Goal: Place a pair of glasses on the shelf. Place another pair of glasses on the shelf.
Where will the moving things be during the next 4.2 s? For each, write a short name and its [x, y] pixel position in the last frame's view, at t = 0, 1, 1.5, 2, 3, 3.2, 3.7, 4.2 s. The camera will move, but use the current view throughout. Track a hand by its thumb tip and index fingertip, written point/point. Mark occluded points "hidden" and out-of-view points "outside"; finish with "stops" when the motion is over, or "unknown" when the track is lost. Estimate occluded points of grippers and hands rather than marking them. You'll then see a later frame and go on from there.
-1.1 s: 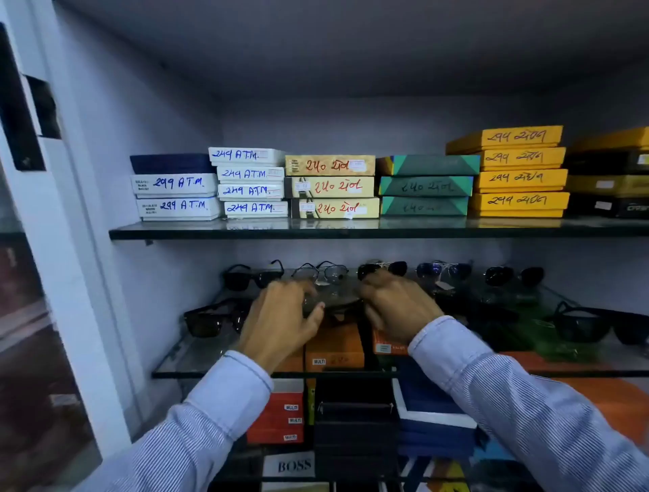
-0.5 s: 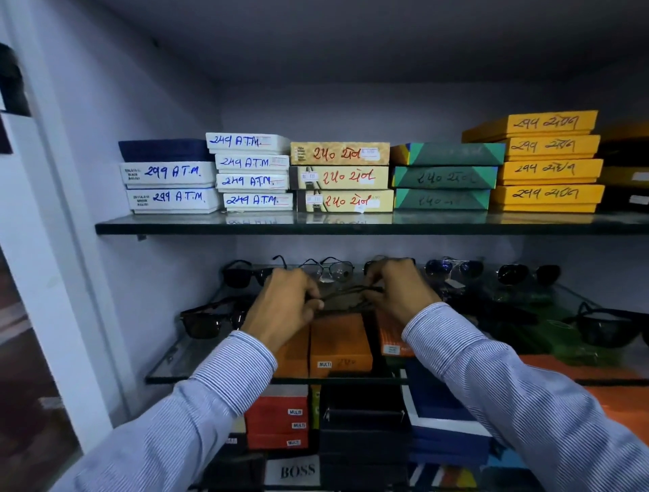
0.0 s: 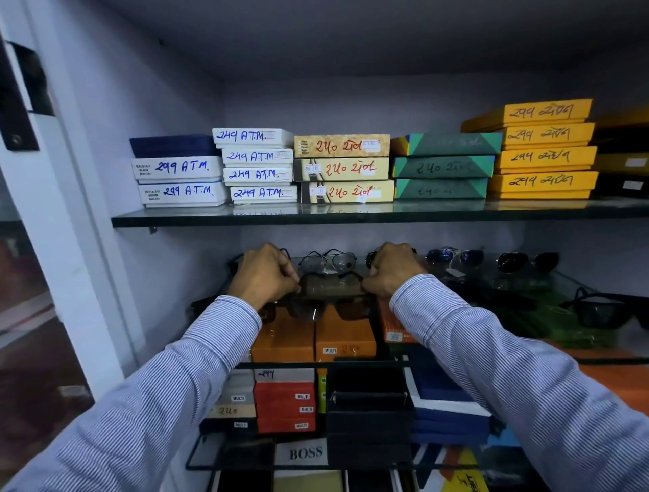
dark-framed tinted sunglasses: hidden [431, 290] [517, 280] [504, 303] [519, 298] stops
black sunglasses: [502, 299] [502, 299] hidden hidden [510, 276] [539, 276] [549, 295] [553, 307]
left hand: [298, 290]/[297, 283] [376, 276]/[368, 273] [423, 276]/[410, 275] [390, 292]/[387, 286] [473, 267]/[456, 262] [492, 267]/[478, 263] [476, 282]/[472, 276] [492, 288]/[477, 284]
right hand: [364, 282]/[374, 284] [430, 312]/[442, 298] [462, 283]/[458, 272] [455, 285]/[453, 281] [510, 284]/[500, 275] [524, 276]/[512, 266] [551, 273]/[548, 272] [541, 285]/[549, 283]

